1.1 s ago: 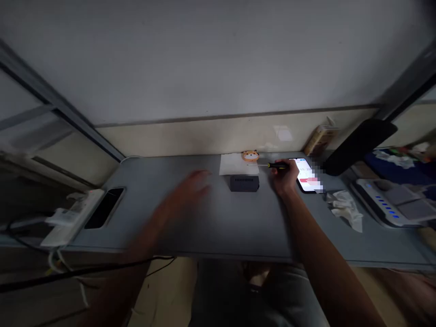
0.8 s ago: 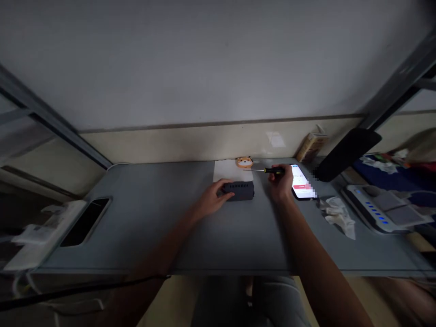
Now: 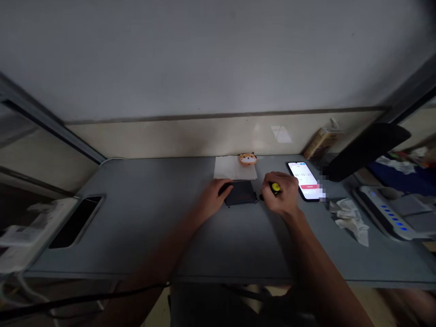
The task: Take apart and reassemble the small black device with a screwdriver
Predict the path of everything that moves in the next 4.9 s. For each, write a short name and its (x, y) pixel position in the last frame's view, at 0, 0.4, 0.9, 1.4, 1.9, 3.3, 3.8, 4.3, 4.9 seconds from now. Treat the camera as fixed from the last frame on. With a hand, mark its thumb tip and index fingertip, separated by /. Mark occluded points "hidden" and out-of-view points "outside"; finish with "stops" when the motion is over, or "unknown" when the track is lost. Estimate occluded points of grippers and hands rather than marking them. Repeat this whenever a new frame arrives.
black and yellow screwdriver: (271, 190) (271, 191) (258, 195) (266, 186) (263, 179) (271, 176) (271, 175) (271, 181) (268, 182)
small black device: (240, 193) (239, 192) (238, 193) (239, 192) (239, 191) (239, 191) (239, 191) (243, 202) (229, 203)
left hand: (229, 185)/(232, 182) (223, 183)/(229, 183) (226, 189)/(232, 190) (233, 197)/(233, 200) (219, 190)/(222, 188) (221, 173)/(222, 175) (219, 171)/(220, 174) (241, 205)/(236, 195) (228, 185)/(237, 186)
right hand: (263, 183)/(268, 195) (260, 185)/(267, 196) (250, 188)/(248, 200) (270, 172)/(263, 182) (266, 169)/(260, 178) (278, 166)/(270, 174) (279, 168)/(270, 174) (277, 170)/(271, 179) (273, 171)/(268, 179)

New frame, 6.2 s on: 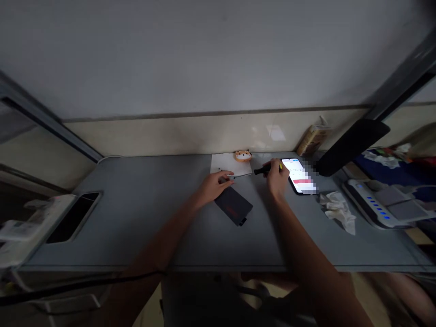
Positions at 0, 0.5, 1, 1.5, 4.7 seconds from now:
black and yellow screwdriver: (265, 169) (264, 167) (257, 171) (251, 170) (258, 171)
left hand: (233, 181)/(234, 177) (220, 170)/(221, 172) (216, 170)/(219, 170) (218, 171)/(220, 174) unknown
right hand: (272, 157)/(264, 167) (273, 153)/(263, 166) (262, 157)/(256, 169) (256, 155)/(249, 168) (264, 158)/(256, 169)

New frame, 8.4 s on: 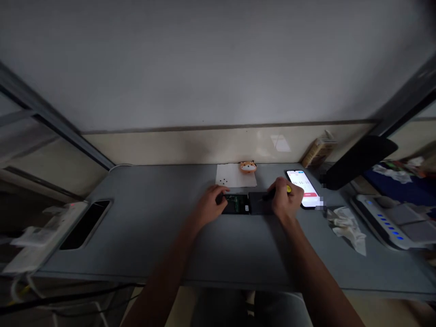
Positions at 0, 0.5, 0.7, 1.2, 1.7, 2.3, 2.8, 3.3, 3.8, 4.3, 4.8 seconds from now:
black and yellow screwdriver: (275, 193) (266, 194) (265, 189) (260, 181) (254, 179) (253, 183) (256, 180) (255, 181) (257, 184) (255, 185) (261, 178)
left hand: (221, 198)/(229, 193) (240, 213)/(244, 199) (240, 213)/(242, 205) (241, 212)/(240, 207) (241, 212)/(240, 206) (240, 211)/(240, 206) (240, 211)/(239, 204) (240, 211)/(238, 205) (239, 212)/(236, 205) (240, 211)/(239, 199) (240, 210)/(239, 204)
right hand: (278, 179)/(269, 194) (263, 180)/(258, 196) (258, 177)/(258, 183) (270, 169)/(259, 172) (263, 165)/(256, 173) (266, 164)/(254, 177) (267, 163)/(258, 174) (263, 169)/(258, 175) (269, 167)/(257, 176) (263, 174)/(255, 182) (274, 162)/(259, 171)

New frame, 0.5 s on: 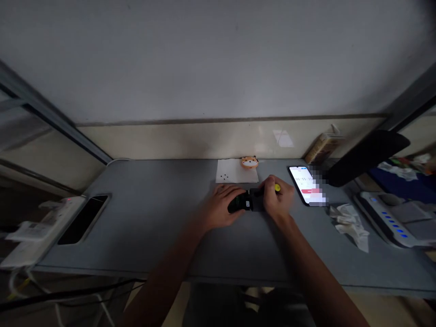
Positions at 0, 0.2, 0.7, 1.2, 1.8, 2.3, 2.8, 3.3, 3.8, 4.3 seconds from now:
black and yellow screwdriver: (270, 190) (269, 185) (263, 176) (258, 174) (257, 178) (259, 175) (259, 176) (260, 179) (259, 180) (265, 174)
left hand: (242, 209)/(246, 195) (242, 209)/(244, 200) (243, 208)/(241, 203) (243, 208)/(241, 202) (242, 207)/(242, 202) (241, 207)/(241, 200) (241, 207)/(239, 201) (241, 207)/(238, 200) (241, 207)/(241, 195) (241, 206)/(240, 200)
right hand: (267, 176)/(261, 192) (262, 173)/(261, 178) (275, 164)/(263, 167) (268, 160)/(260, 168) (271, 159)/(258, 172) (273, 158)/(262, 169) (268, 164)/(262, 171) (274, 161)/(261, 171) (268, 169)/(259, 177) (279, 157)/(263, 166)

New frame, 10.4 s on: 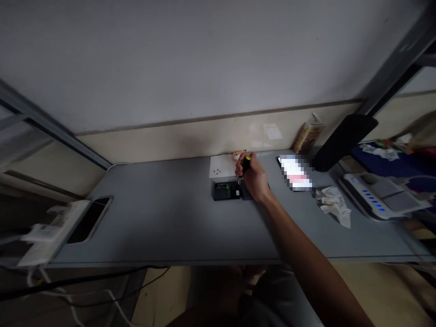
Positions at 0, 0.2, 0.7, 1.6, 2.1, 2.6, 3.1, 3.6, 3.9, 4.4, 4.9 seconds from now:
right hand: (256, 146)/(242, 161) (256, 146)/(243, 159) (246, 154)/(236, 161) (253, 150)/(243, 157) (251, 150)/(242, 158) (249, 154)/(241, 166) (248, 154)/(242, 165) (247, 154)/(240, 166) (248, 152)/(241, 166) (248, 151)/(242, 165) (257, 148)/(250, 161)

